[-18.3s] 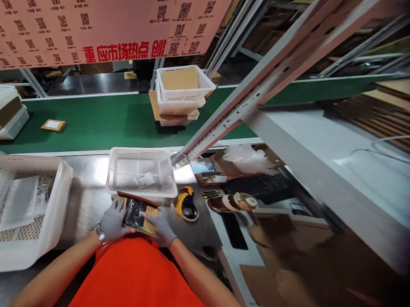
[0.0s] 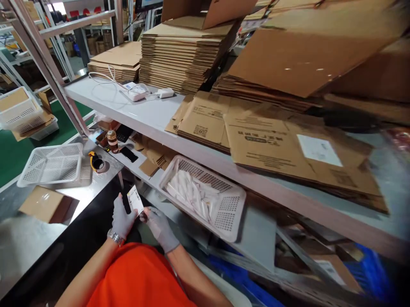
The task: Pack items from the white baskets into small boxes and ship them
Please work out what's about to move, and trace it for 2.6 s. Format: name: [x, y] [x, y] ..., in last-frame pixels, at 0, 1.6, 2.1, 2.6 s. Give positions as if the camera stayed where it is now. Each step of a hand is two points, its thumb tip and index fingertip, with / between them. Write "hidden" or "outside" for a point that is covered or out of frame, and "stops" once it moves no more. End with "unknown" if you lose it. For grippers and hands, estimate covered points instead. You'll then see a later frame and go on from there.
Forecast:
white shipping label: [135, 200] [117, 208] [98, 193] [50, 204]
left hand: [135, 207]/[127, 195] [112, 208]/[112, 208] [101, 205]/[101, 207] [51, 222]/[54, 226]

